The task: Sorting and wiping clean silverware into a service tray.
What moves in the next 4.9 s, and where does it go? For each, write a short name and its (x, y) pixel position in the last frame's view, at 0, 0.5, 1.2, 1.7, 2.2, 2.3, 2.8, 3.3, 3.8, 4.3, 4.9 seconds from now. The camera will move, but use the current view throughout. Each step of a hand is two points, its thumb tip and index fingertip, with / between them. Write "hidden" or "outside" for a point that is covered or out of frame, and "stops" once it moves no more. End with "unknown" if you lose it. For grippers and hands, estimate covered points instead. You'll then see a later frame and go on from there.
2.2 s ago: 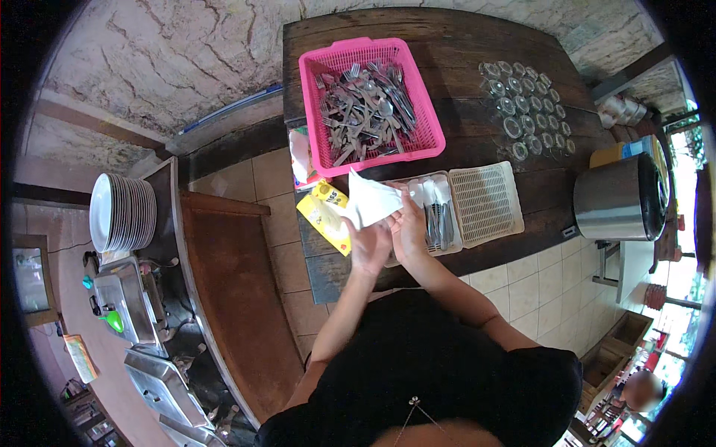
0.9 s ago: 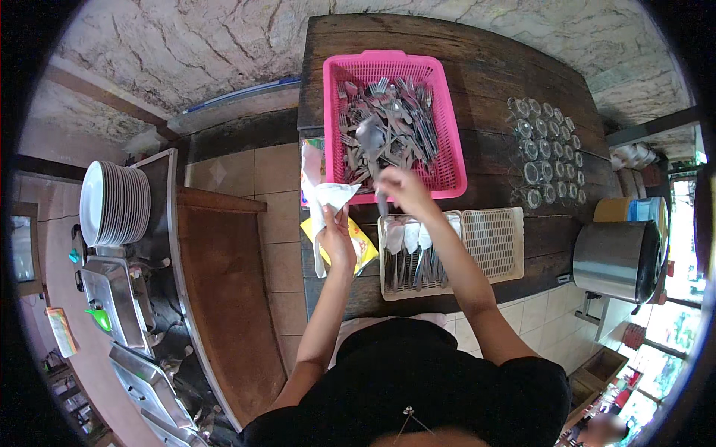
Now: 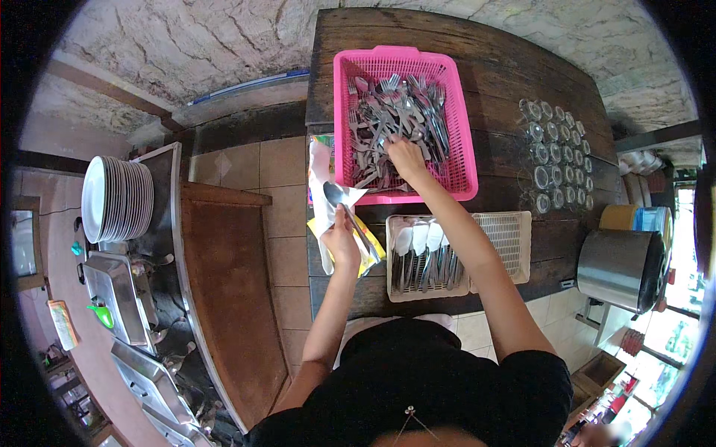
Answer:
white paper napkin: (333, 206) (348, 214) (343, 218) (335, 218) (347, 223) (353, 225) (369, 239) (396, 249) (402, 253) (414, 260) (439, 248)
metal spoon: (350, 217) (373, 228) (364, 232) (358, 230) (383, 242) (387, 245) (399, 253) (427, 261) (443, 259) (442, 265) (491, 244)
metal spoon: (388, 143) (382, 178) (387, 143) hidden hidden hidden hidden hidden hidden hidden hidden
metal fork: hidden hidden hidden (377, 154) (385, 240) (389, 244) (400, 250) (427, 258) (443, 258) (443, 264) (491, 244)
left hand: (338, 208)/(344, 212) (360, 214)/(361, 210) (353, 220)/(353, 216) (346, 219)/(347, 218) (369, 221)/(371, 225) (372, 224)/(373, 224) (392, 235)/(397, 247) (415, 249)/(415, 249) (416, 257)/(422, 253) (438, 259)/(431, 253) (415, 265)/(408, 252)
right hand: (393, 150)/(390, 146) (412, 192)/(412, 191) (389, 153)/(387, 144) (373, 158)/(378, 154) (385, 240)/(390, 235) (389, 241)/(396, 235) (408, 257)/(411, 252) (437, 271)/(440, 266) (452, 277)/(460, 257) (451, 282)/(461, 260) (493, 258)/(497, 246)

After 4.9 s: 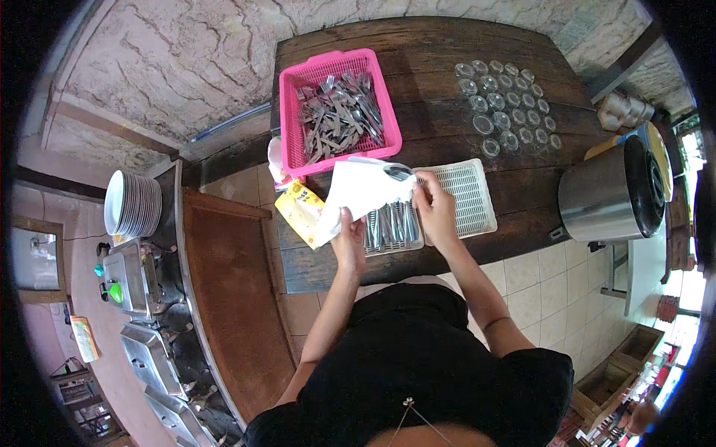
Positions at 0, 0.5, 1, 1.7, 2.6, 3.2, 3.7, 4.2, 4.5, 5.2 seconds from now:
white paper napkin: (360, 190) (394, 234) (375, 222) (392, 215) (372, 218) (373, 225) (375, 213) (382, 224) (386, 226) (383, 215)
metal spoon: (407, 177) (431, 215) (440, 206) (428, 216) (414, 226) (416, 225) (417, 207) (416, 214) (416, 218) (415, 227)
metal fork: (407, 177) (431, 215) (440, 206) (428, 216) (414, 226) (416, 225) (417, 207) (416, 214) (416, 218) (415, 227)
left hand: (344, 211)/(343, 204) (375, 222)/(354, 182) (400, 240)/(388, 207) (380, 205)/(383, 198) (333, 206)/(316, 182) (376, 238)/(374, 223) (394, 242)/(393, 236) (377, 215)/(382, 215) (377, 212)/(384, 211) (355, 232)/(352, 222)
right hand: (415, 190)/(415, 177) (423, 217)/(404, 215) (421, 214)/(400, 209) (419, 222)/(419, 215) (411, 231)/(415, 235) (416, 229)/(421, 232) (415, 211)/(421, 212) (399, 237)/(399, 227) (401, 242)/(404, 230) (412, 237)/(421, 233)

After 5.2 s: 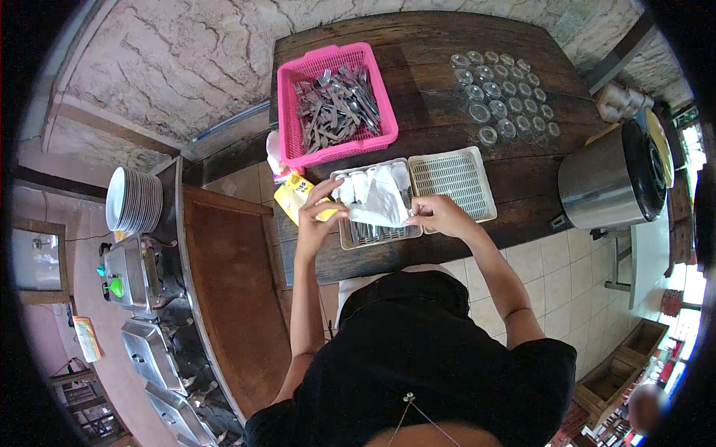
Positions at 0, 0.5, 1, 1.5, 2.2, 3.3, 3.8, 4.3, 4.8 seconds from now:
white paper napkin: (379, 201) (371, 234) (379, 200) (379, 194) (381, 200) (389, 186) stops
metal spoon: (412, 212) (406, 232) (410, 199) (409, 200) hidden (392, 206) stops
metal fork: (412, 212) (406, 232) (410, 199) (409, 200) hidden (392, 206) stops
left hand: (352, 218)/(348, 208) (369, 228)/(378, 216) (386, 222)/(385, 217) (382, 211)/(379, 208) (387, 220)/(388, 212) (387, 188)/(386, 187) (386, 186)/(380, 184) (385, 191)/(380, 192) (385, 190)/(380, 191)
right hand: (410, 223)/(419, 219) (405, 243)/(417, 239) (404, 211)/(413, 211) (401, 208)/(413, 206) (396, 216)/(410, 217) (397, 190)/(399, 181) (393, 183)/(395, 177) (396, 191)/(399, 186) (396, 186)/(396, 182)

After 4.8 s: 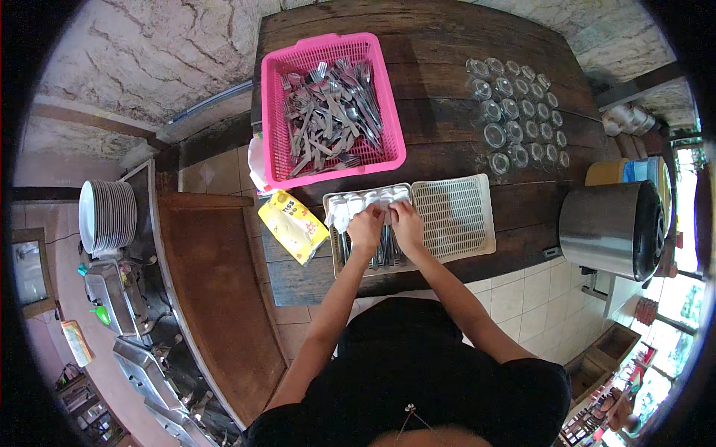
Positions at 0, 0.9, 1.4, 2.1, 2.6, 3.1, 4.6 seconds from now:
pair of metal forks: hidden hidden (363, 109) (360, 122) (353, 129) (369, 169) (421, 213)
left hand: (382, 212)/(376, 212) (343, 115)/(352, 113) (346, 113)/(356, 110) (354, 124)/(357, 126) (351, 125)/(355, 126) (366, 169)/(373, 163) (434, 222)/(414, 214)
right hand: (394, 209)/(394, 204) (365, 115)/(367, 112) (367, 117)/(372, 113) (358, 135)/(364, 136) (354, 133)/(359, 132) (372, 179)/(376, 176) (426, 219)/(429, 215)

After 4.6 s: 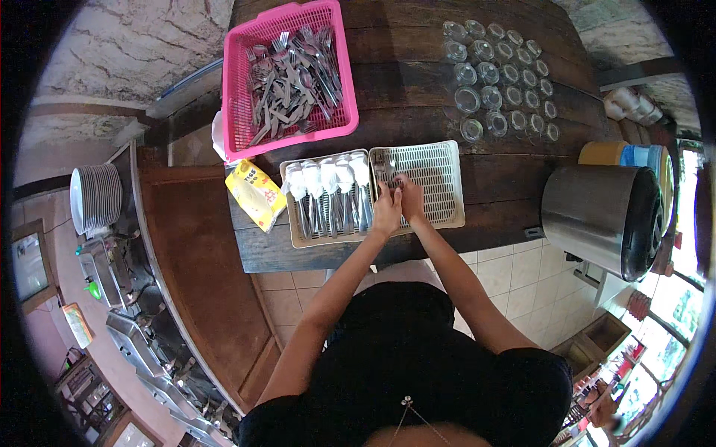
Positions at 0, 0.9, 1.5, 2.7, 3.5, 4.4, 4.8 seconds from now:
pair of metal forks: hidden hidden (315, 94) (255, 107) (356, 145) (405, 182) (414, 173)
left hand: (399, 191)/(380, 181) (292, 99)/(300, 92) (304, 94)/(313, 90) (267, 109)/(270, 104) (363, 144)/(365, 136) (400, 182)/(398, 180) (400, 186)/(398, 180)
right hand: (393, 187)/(397, 183) (326, 80)/(326, 76) (335, 81)/(337, 79) (272, 75)/(269, 73) (359, 117)/(364, 108) (403, 157)/(408, 154) (399, 158)/(402, 157)

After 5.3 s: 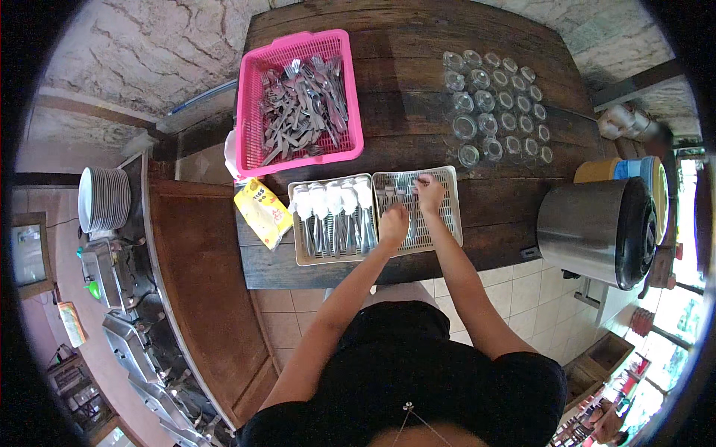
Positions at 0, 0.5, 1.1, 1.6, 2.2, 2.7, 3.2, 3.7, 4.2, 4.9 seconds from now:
pair of metal forks: hidden hidden hidden (318, 103) (308, 81) (365, 164) (421, 206) (423, 207) (420, 210) hidden
left hand: (403, 207)/(402, 210) (345, 164)/(349, 153) (287, 138)/(283, 118) (271, 112)/(270, 105) (266, 116)/(255, 107) (354, 143)/(355, 132) (420, 201)/(417, 195) (410, 199)/(408, 196) (412, 200)/(408, 197) (370, 143)/(370, 139)
right hand: (415, 180)/(419, 178) (362, 143)/(364, 136) (302, 130)/(301, 125) (306, 84)/(310, 83) (300, 71)/(303, 66) (361, 136)/(366, 132) (428, 185)/(429, 185) (428, 181)/(430, 180) (424, 183)/(429, 180) (385, 129)/(388, 124)

